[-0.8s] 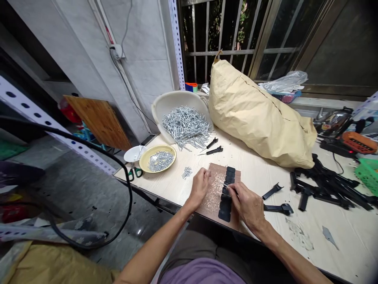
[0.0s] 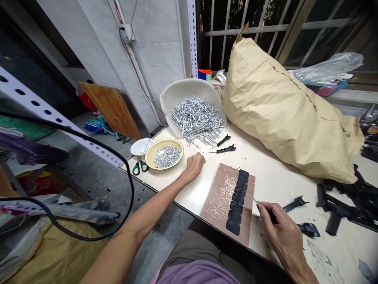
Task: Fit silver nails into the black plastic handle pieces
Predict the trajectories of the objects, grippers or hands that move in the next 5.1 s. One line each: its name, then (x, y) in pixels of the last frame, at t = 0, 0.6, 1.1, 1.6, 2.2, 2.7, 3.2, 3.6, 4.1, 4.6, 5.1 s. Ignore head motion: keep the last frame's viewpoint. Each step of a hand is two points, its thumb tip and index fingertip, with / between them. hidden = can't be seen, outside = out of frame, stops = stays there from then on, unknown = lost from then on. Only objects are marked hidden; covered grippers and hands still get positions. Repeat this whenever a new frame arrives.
black plastic handle with nail: (271, 215) (269, 214) (240, 195) (234, 204) (235, 220) (240, 220) (240, 216) (248, 215) (249, 217) (246, 216) (236, 209)
left hand: (205, 161)/(204, 164) (198, 173)/(199, 177) (212, 172)/(211, 176) (216, 186)/(216, 188) (215, 215)/(214, 207) (223, 210)/(220, 207) (227, 205)/(223, 202) (225, 200)/(221, 197) (230, 203)/(225, 201) (227, 199)/(221, 197) (221, 197)/(215, 196)
right hand: (260, 209)/(259, 208) (259, 209)/(257, 209) (234, 191)/(227, 181) (228, 199)/(220, 187) (224, 221)/(225, 210) (229, 216)/(227, 215) (231, 210)/(231, 207) (240, 209)/(237, 205) (239, 210)/(237, 212) (235, 207)/(230, 212) (227, 207)/(226, 199)

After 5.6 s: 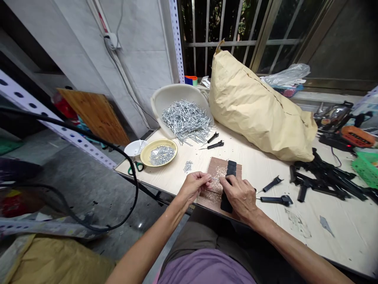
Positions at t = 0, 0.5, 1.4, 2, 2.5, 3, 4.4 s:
black plastic handle with nail: (230, 183) (224, 185) (231, 188) (230, 189) (225, 170) (219, 150) (250, 179)
left hand: (213, 177)/(209, 179) (212, 175)/(209, 178) (216, 175)/(213, 177) (216, 178)/(213, 183) (215, 182)/(215, 185) (203, 140)/(203, 144) (222, 182)/(222, 171)
right hand: (226, 183)/(221, 181) (219, 182)/(217, 184) (223, 183)/(222, 183) (225, 188)/(222, 185) unknown

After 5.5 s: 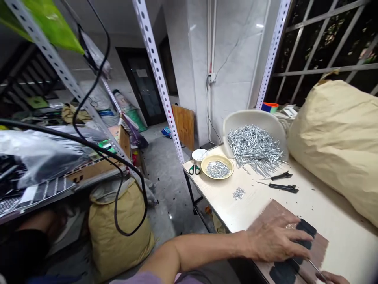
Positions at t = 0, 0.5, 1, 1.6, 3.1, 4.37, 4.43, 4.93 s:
left hand: (300, 256)/(307, 257) (300, 265)/(313, 268) (297, 257)/(300, 230) (284, 236)/(283, 211) (283, 234)/(281, 211) (285, 238)/(281, 214) (286, 237)/(281, 214) (287, 238)/(284, 218)

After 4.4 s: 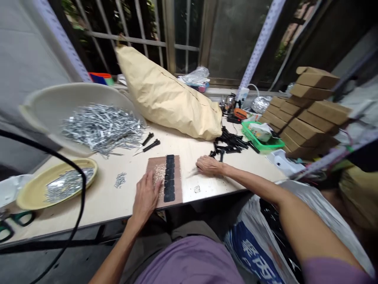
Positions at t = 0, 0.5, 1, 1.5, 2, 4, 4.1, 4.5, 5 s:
black plastic handle with nail: (207, 166) (368, 237) hidden hidden hidden hidden hidden hidden hidden
black plastic handle with nail: (151, 146) (151, 146) (151, 146) (146, 150) (159, 146) (185, 162) (185, 161) (185, 165) (189, 167)
left hand: (161, 182)/(154, 171) (162, 181)/(156, 171) (160, 186)/(152, 174) (159, 187)/(149, 174) (138, 186)/(135, 174) (88, 188)/(89, 181) (86, 186)/(88, 183) (79, 183)/(78, 188) (71, 178)/(73, 183)
right hand: (196, 167)/(199, 166) outside/(376, 223) (226, 178)/(219, 171) (142, 153)/(141, 154) (152, 150)/(150, 150) (178, 168)/(176, 162) (178, 168)/(176, 163) (180, 171)/(177, 166) (182, 177)/(180, 173)

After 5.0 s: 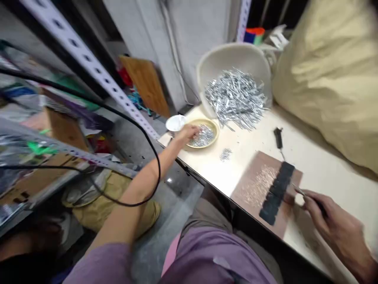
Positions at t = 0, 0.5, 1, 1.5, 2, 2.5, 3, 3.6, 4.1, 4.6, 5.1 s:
black plastic handle with nail: (319, 205) (316, 225) (356, 227) (364, 231) (338, 211) (312, 195) (315, 197) (320, 208) (325, 214) (329, 216) (321, 217)
left hand: (203, 134)/(202, 138) (234, 150)/(234, 155) (235, 155)/(234, 156) (235, 155)/(235, 156) (245, 156)/(243, 158) (271, 167)/(269, 170) (266, 169)/(267, 169) (274, 180)/(275, 180) (279, 181)/(271, 185) (281, 184)/(279, 187) (282, 188)/(276, 191)
right hand: (302, 211)/(298, 201) (305, 221)/(298, 210) (330, 220)/(324, 210) (339, 223)/(334, 213) (317, 205)/(309, 193) (288, 185)/(281, 177) (285, 184)/(279, 179) (289, 192)/(283, 190) (291, 196)/(284, 192) (292, 196)/(286, 191) (288, 196)/(281, 197)

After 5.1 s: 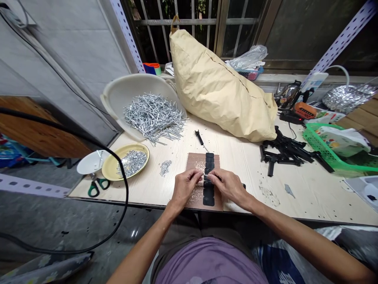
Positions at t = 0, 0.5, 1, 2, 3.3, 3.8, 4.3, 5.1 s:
black plastic handle with nail: (224, 180) (224, 178) (223, 174) (232, 161) (231, 167) (231, 159) (241, 165) (240, 165)
black plastic handle with nail: (199, 137) (199, 137) (199, 137) (199, 137) (199, 137) (199, 137) (199, 137) (205, 130)
left hand: (204, 173)/(204, 177) (203, 170)/(201, 175) (199, 168)/(199, 173) (197, 176)/(195, 168) (195, 179)/(196, 173) (195, 179)/(196, 174) (195, 180)/(197, 174) (192, 181)/(196, 175)
right hand: (211, 176)/(210, 180) (209, 178)/(208, 174) (211, 174)/(209, 174) (219, 158)/(220, 158) (219, 169)/(219, 173) (219, 167)/(219, 171) (229, 167)/(226, 168) (202, 138)/(201, 141)

